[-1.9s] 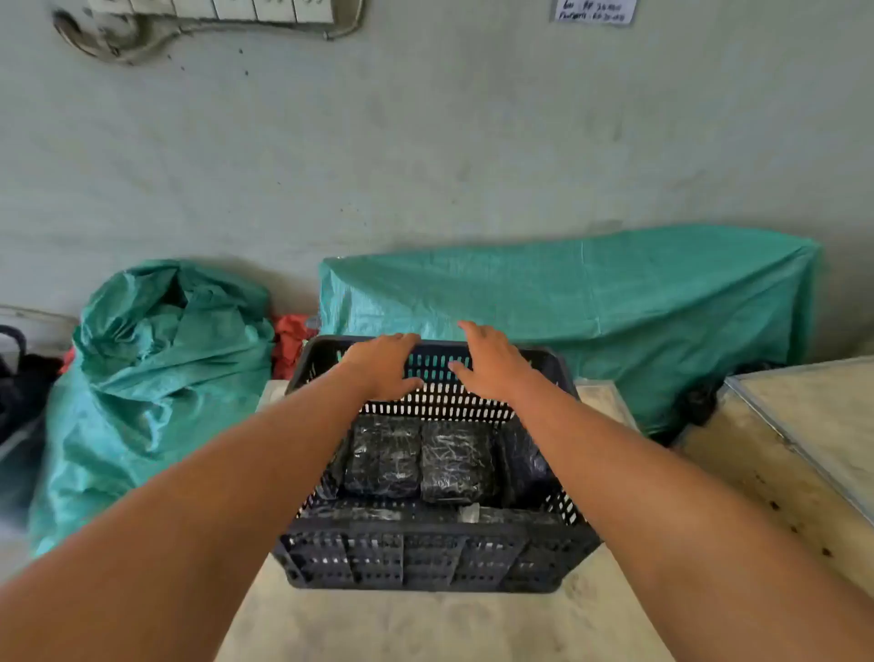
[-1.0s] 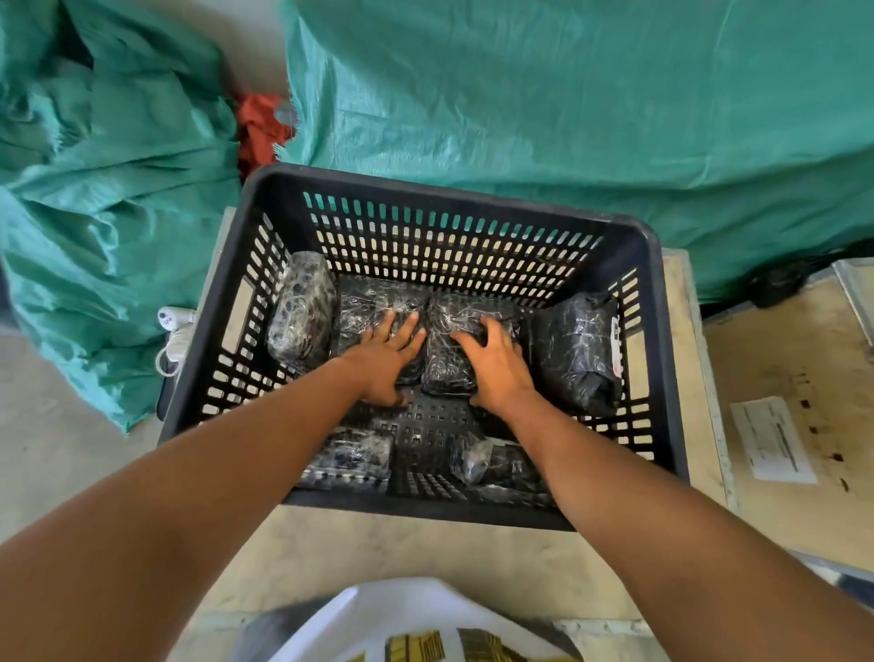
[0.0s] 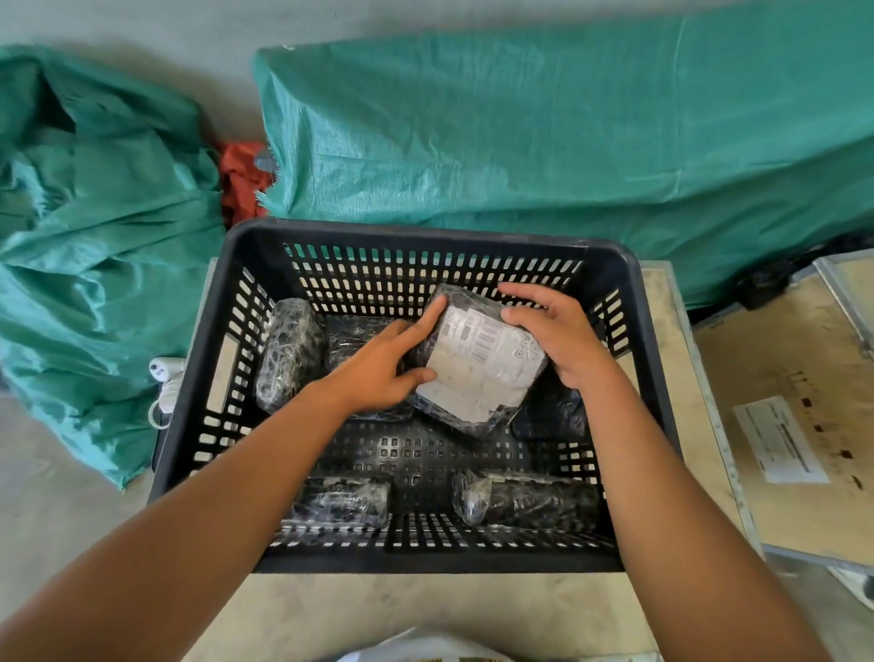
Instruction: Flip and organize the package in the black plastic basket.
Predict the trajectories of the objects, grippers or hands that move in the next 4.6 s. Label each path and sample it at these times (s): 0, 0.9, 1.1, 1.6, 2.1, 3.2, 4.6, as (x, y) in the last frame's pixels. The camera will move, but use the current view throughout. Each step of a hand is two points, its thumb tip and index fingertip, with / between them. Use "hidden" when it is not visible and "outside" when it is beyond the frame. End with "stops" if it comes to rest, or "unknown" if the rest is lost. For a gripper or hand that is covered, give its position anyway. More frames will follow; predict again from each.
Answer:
matte black mailer parcel with red-printed label: (553, 407) (553, 407) (553, 407) (554, 380) (549, 386) (549, 359) (473, 363)
left hand: (435, 370)/(438, 296) (437, 410)/(441, 355) (440, 409)/(443, 358) (441, 409)/(445, 356) (449, 412)/(449, 361) (458, 322)/(510, 255) (461, 351)/(451, 301)
right hand: (501, 312)/(496, 286) (472, 395)/(485, 334) (472, 387)/(488, 331) (536, 391)/(582, 335) (534, 380)/(562, 333) (598, 330)/(629, 246) (486, 374)/(510, 317)

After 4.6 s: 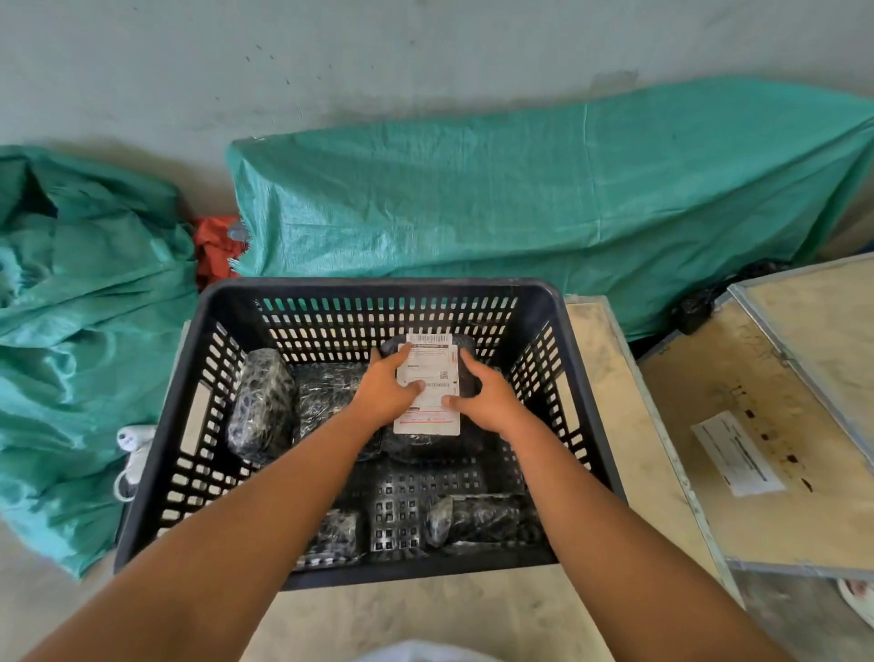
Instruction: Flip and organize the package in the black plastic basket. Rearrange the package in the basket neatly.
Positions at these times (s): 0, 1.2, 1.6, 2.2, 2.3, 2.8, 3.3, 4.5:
matte black mailer parcel with red-printed label: (430, 393) (437, 444) (437, 444) (437, 444) (437, 444) (437, 444) (437, 444) hidden
large bubble-wrapped parcel with white label: (478, 519) (488, 505) (474, 432) (473, 322) (468, 311) (438, 358) (437, 379) (435, 381)
black plastic-wrapped parcel with creased white label: (329, 404) (329, 404) (329, 404) (329, 404) (329, 404) (329, 404) (329, 404) (354, 397)
small bubble-wrapped parcel with white label: (261, 405) (261, 405) (261, 405) (261, 405) (261, 405) (261, 405) (261, 405) (236, 412)
left hand: (420, 384)/(409, 339) (447, 526)/(483, 511) (426, 389)/(445, 353) (450, 366)/(417, 240) (451, 376)/(416, 250) (430, 404)/(404, 325) (421, 417)/(406, 345) (208, 422)/(218, 381)
right hand: (444, 403)/(463, 350) (514, 493)/(499, 471) (504, 446)/(502, 402) (497, 334)/(521, 258) (490, 323)/(509, 259) (450, 366)/(456, 316) (444, 398)/(462, 336) (297, 463)/(302, 416)

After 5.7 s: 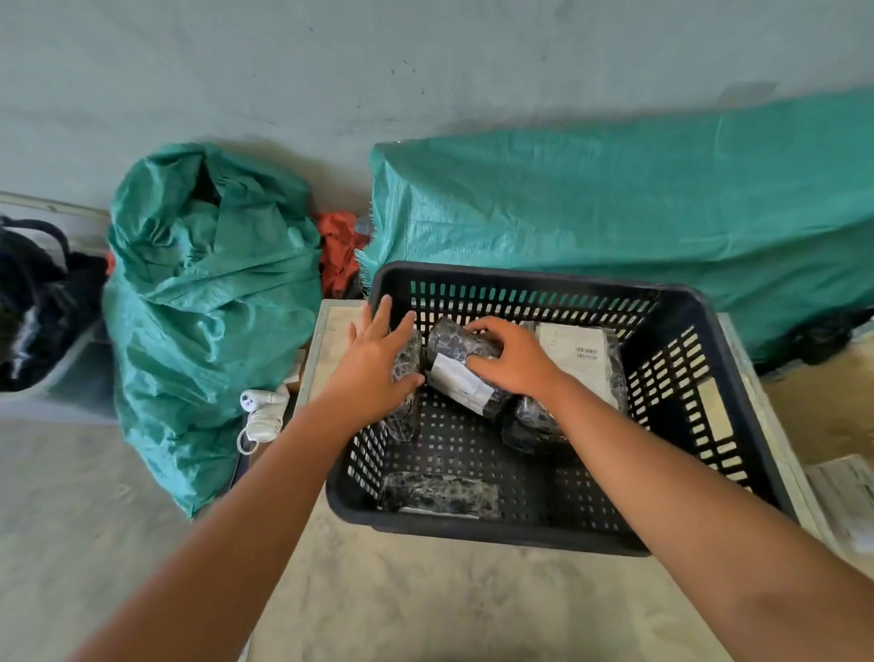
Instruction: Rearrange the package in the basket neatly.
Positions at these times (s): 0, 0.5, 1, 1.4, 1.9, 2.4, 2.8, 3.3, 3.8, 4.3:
black plastic-wrapped parcel with creased white label: (466, 369) (499, 360) (473, 348) (466, 370) (465, 379) (464, 389) (468, 389) (463, 418) stops
small bubble-wrapped parcel with white label: (404, 385) (406, 365) (406, 365) (406, 365) (406, 365) (406, 365) (406, 365) (403, 385) (391, 390) (398, 389)
left hand: (419, 374)/(409, 307) (476, 367)/(487, 301) (460, 344)/(457, 304) (458, 369)/(457, 325) (440, 403)/(453, 342) (445, 403)/(436, 362) (444, 402)/(451, 355) (384, 371)/(369, 321) (375, 371)/(366, 326) (375, 369)/(371, 328)
right hand: (467, 363)/(463, 333) (521, 310)/(513, 293) (478, 364)/(495, 308) (474, 386)/(486, 330) (479, 402)/(484, 344) (491, 406)/(484, 394) (491, 401)/(485, 394) (421, 377)/(431, 351) (394, 396)/(401, 357) (409, 386)/(418, 355)

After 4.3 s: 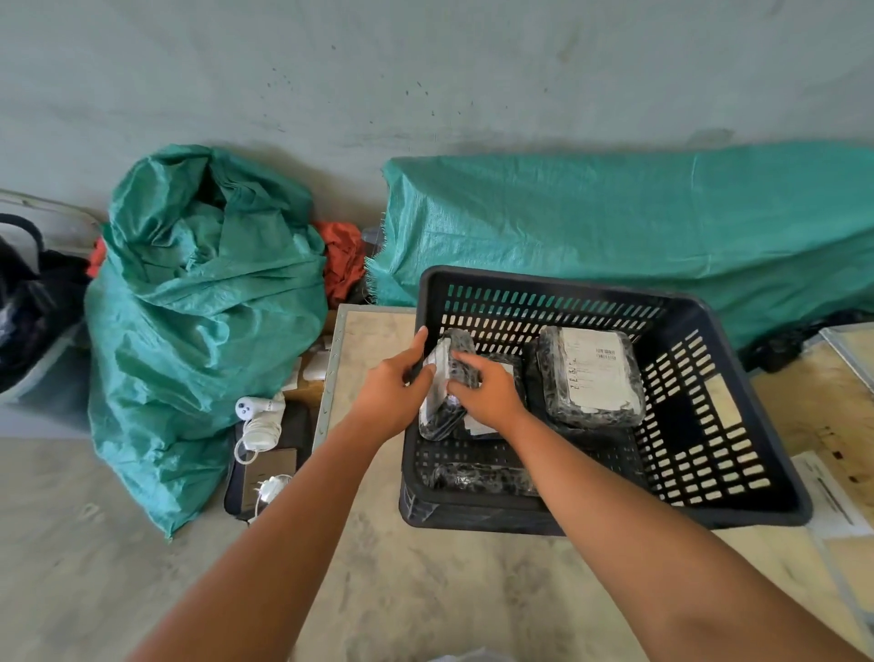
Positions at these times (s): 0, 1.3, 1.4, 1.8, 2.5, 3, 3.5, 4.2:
small bubble-wrapped parcel with white label: (445, 384) (524, 342) (512, 349) (491, 370) (488, 379) (488, 375) (505, 380) (505, 380)
left hand: (430, 363)/(422, 325) (500, 352)/(496, 303) (494, 359)/(487, 315) (476, 374)/(469, 329) (468, 385)/(468, 335) (492, 357)/(481, 319) (493, 471)/(509, 434) (463, 458)/(489, 404)
right hand: (449, 383)/(453, 354) (567, 321)/(565, 282) (540, 354)/(549, 301) (498, 390)/(513, 333) (498, 390)/(513, 343) (514, 371)/(519, 331) (544, 476)/(533, 451) (528, 455)/(509, 429)

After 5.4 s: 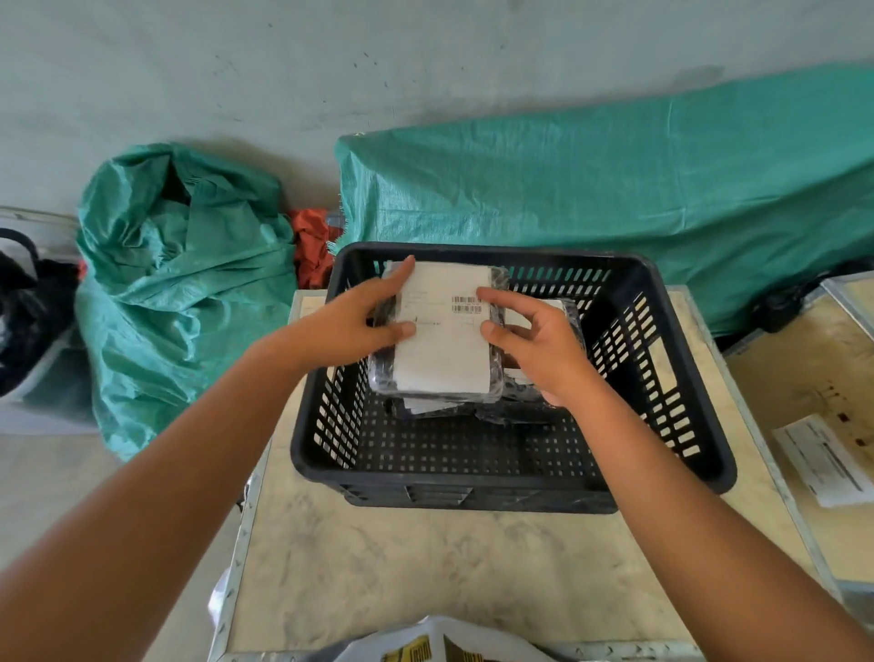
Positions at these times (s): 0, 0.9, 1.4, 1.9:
flat bubble-wrapped parcel with white label: (440, 332) (435, 341) (433, 341) (433, 354)
left hand: (412, 331)/(415, 260) (425, 362)/(404, 302) (418, 359)/(404, 303) (404, 348)/(404, 315)
right hand: (479, 328)/(474, 293) (437, 344)/(466, 297) (437, 342)/(467, 297) (474, 269)/(476, 246)

